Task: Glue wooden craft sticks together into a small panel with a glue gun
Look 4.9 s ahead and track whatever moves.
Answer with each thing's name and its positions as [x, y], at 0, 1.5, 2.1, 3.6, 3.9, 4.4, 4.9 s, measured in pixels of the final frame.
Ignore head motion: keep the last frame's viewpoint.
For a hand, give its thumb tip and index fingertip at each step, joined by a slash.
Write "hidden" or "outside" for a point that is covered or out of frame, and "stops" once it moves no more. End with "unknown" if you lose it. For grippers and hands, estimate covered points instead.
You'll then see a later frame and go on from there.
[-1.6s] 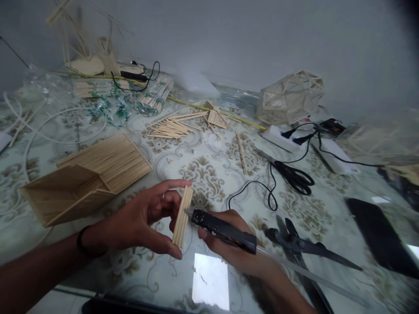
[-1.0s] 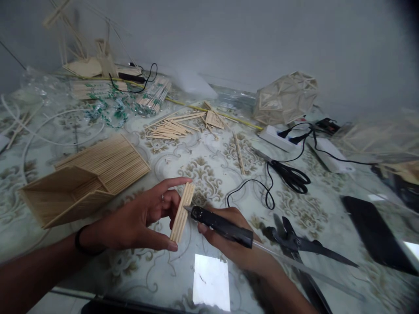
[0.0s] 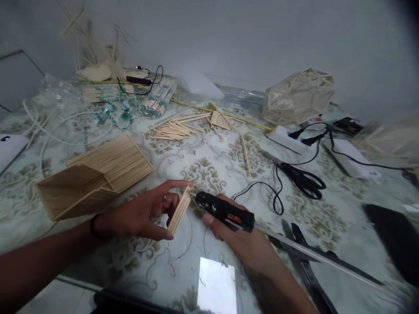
black hot glue gun: [225, 212] [221, 207] [221, 219] [220, 210] [222, 208] [219, 219] [220, 227]
left hand: [177, 243]/[192, 185] [176, 243]/[187, 184] [173, 247]/[186, 187] [170, 252]/[188, 186] stops
right hand: [201, 212]/[213, 221] [201, 207]/[211, 214] [200, 224]/[210, 224] [202, 211]/[212, 220] [203, 210]/[212, 220] [200, 222]/[210, 225] [200, 232]/[209, 229]

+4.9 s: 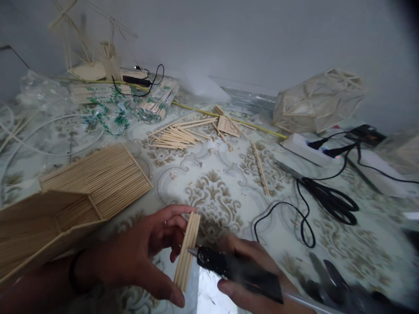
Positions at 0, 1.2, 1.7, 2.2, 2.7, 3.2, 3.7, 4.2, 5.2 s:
small panel of wooden sticks: [187, 252] [187, 239] [187, 238] [185, 238] [187, 243] [188, 244] [187, 241] [188, 243] [189, 247]
black hot glue gun: [239, 272] [239, 275] [238, 268] [238, 263] [240, 254] [236, 249] [233, 262] [232, 264] [235, 258]
left hand: outside/[191, 213] [186, 294]/[189, 203] [187, 290]/[190, 202] [187, 290]/[189, 204] [185, 299]/[193, 207] [182, 308]/[192, 207] [187, 299]/[192, 202] [188, 305]/[191, 204] [187, 307]/[195, 206]
right hand: [213, 282]/[223, 270] [216, 289]/[221, 272] [212, 272]/[219, 266] [212, 267]/[223, 262] [214, 254]/[226, 262] [212, 253]/[229, 262] [209, 270]/[227, 273] [206, 271]/[226, 275] [210, 259]/[228, 268]

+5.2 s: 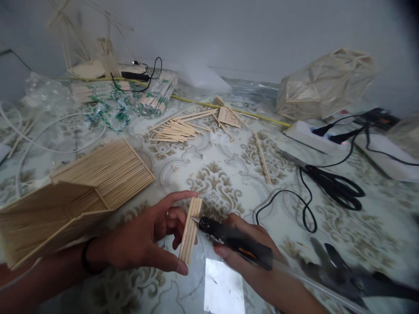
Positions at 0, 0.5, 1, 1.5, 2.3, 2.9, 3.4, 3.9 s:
small panel of wooden sticks: [191, 231] [191, 237] [191, 236] [190, 233] [190, 233] [187, 223] [188, 231] [196, 250]
black hot glue gun: [236, 242] [242, 236] [240, 236] [239, 240] [238, 246] [252, 227] [281, 208] [271, 215]
left hand: [190, 283]/[195, 195] [188, 290]/[200, 200] [187, 286]/[199, 200] [187, 280]/[198, 201] [189, 287]/[197, 197] [187, 269]/[192, 191] [190, 272]/[189, 195] [193, 306]/[198, 218]
right hand: [211, 243]/[229, 251] [213, 234]/[232, 245] [214, 237]/[232, 249] [214, 239]/[234, 250] [211, 251]/[227, 254] [235, 230]/[230, 247] [240, 209]/[241, 218] [238, 206]/[233, 216]

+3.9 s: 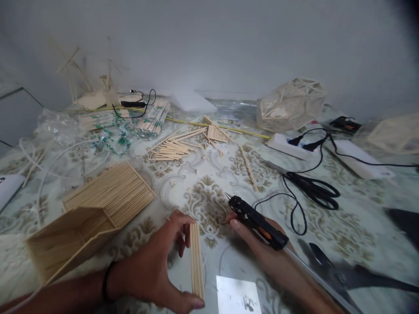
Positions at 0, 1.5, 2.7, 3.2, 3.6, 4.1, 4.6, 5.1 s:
small panel of wooden sticks: [196, 260] [205, 252] [193, 236] [197, 240] [198, 250] [197, 242] [197, 237] [197, 240]
black hot glue gun: [257, 222] [248, 244] hidden hidden [275, 252] [250, 261] [250, 266] [252, 267]
left hand: [197, 313]/[197, 230] [210, 301]/[206, 216] [192, 254]/[194, 213] [193, 262]/[197, 214] [200, 281]/[200, 219] [199, 278]/[197, 213] [201, 274]/[197, 208] [203, 282]/[199, 211]
right hand: [229, 217]/[228, 226] [206, 284]/[207, 219] unknown

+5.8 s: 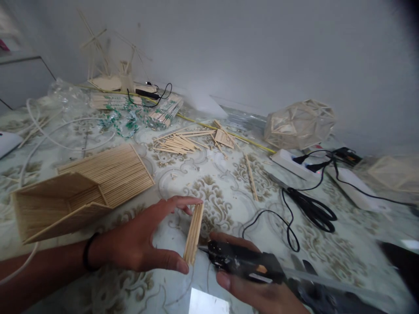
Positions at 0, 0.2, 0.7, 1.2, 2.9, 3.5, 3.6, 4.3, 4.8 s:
small panel of wooden sticks: [193, 234] [194, 234] [194, 236] [194, 240] [195, 249] [193, 246] [192, 247] [190, 253] [190, 242]
black hot glue gun: [245, 262] [247, 260] [249, 255] [250, 251] hidden [237, 222] stops
left hand: [191, 277]/[198, 204] [189, 279]/[197, 204] [188, 283]/[198, 203] [187, 290]/[201, 207] [180, 295]/[202, 211] [186, 304]/[200, 213] [187, 302]/[199, 212] [182, 313]/[195, 217] [180, 276]/[192, 208]
right hand: [215, 274]/[210, 239] [215, 272]/[210, 239] [214, 264]/[210, 238] [215, 256]/[213, 235] unknown

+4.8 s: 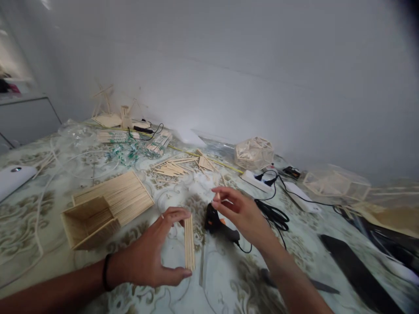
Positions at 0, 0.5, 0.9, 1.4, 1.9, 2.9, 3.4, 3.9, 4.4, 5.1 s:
small panel of wooden sticks: [189, 243] [188, 241] [187, 237] [189, 240] [190, 244] [192, 249] [194, 249] [194, 248] [196, 247] [180, 183]
single wooden craft stick: hidden [209, 250] [213, 236] [204, 246] [200, 248] [200, 250] [199, 250] [199, 249] [200, 248] hidden
left hand: [183, 273]/[189, 217] [182, 265]/[191, 217] [183, 259]/[191, 215] [183, 263]/[193, 216] [187, 270]/[196, 219] [188, 278]/[200, 223] [188, 283]/[201, 221] [190, 281]/[200, 221] [189, 277]/[200, 217] outside
right hand: [211, 198]/[208, 194] [204, 226]/[206, 227] [205, 261]/[211, 214] [193, 276]/[203, 217] [190, 278]/[198, 216] [190, 283]/[202, 213] [190, 287]/[199, 215] [190, 276]/[198, 218] [190, 281]/[198, 219] [170, 196]/[184, 174]

